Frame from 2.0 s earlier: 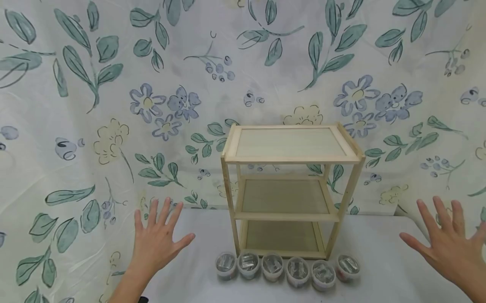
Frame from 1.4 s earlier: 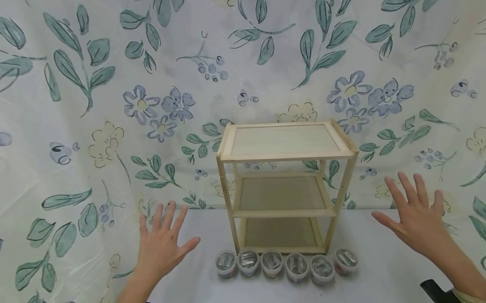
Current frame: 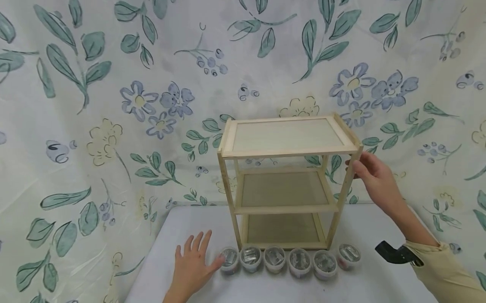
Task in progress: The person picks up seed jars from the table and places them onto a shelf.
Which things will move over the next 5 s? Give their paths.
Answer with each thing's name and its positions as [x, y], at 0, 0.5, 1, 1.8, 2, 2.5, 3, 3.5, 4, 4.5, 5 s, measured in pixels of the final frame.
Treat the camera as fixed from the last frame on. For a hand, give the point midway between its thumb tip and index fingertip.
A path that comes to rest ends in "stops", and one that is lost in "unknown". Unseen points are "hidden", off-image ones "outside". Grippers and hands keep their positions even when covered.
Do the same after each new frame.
clear seed jar with red and black label: [229, 260] [229, 260] [229, 258] [229, 259] [227, 259] [198, 237] [174, 201] [177, 148] [215, 104] [269, 111] [314, 119]
left hand: [206, 242] [215, 248] [222, 254] [219, 255] [217, 253] [189, 229] [168, 194] [169, 140] [208, 95] [261, 103] [305, 110]

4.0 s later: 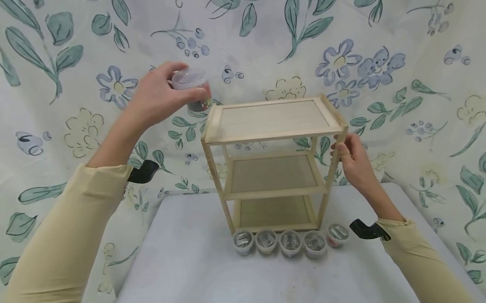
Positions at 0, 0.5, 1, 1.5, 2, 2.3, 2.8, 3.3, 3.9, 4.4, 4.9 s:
clear seed jar with red and black label: [194, 89] [251, 95] [299, 102] [311, 104] stops
left hand: [186, 79] [243, 86] [289, 93] [301, 95] [302, 96] [296, 98] [271, 94] [242, 88] [210, 100] [189, 114] [172, 144]

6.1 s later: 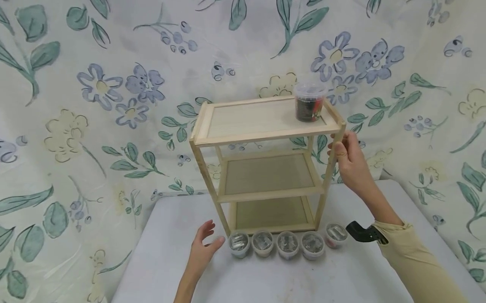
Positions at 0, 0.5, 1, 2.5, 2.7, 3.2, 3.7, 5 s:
clear seed jar with teal label: [238, 244] [239, 243] [238, 243] [230, 230] [230, 224] [228, 201] [221, 162] [226, 109]
left hand: [206, 226] [223, 241] [227, 240] [219, 227] [219, 222] [217, 198] [210, 158] [213, 99]

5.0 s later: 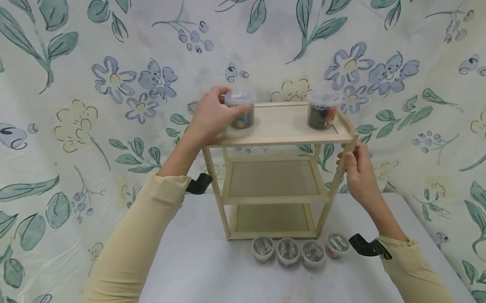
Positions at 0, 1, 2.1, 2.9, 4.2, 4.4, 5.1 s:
left hand: [227, 99] [225, 103] [171, 110] [182, 194] [240, 241] [244, 240] [253, 244]

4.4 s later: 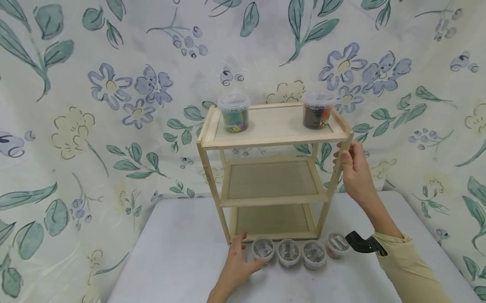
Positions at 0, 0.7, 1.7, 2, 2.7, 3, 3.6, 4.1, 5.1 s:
clear seed jar with orange label: [264, 250] [264, 250] [261, 248] [260, 244] [265, 222] [271, 198] [291, 173] [305, 167] [304, 170]
left hand: [244, 243] [253, 246] [249, 245] [249, 241] [255, 218] [260, 194] [279, 168] [290, 163] [288, 166]

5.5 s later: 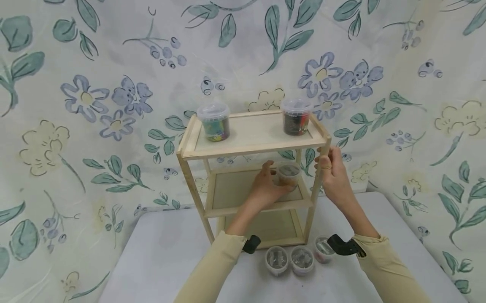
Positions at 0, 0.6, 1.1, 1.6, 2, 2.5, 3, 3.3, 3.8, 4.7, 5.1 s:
left hand: [269, 172] [262, 180] [255, 190] [251, 199] [252, 217] [253, 233] [262, 247] [264, 251] [266, 257] stops

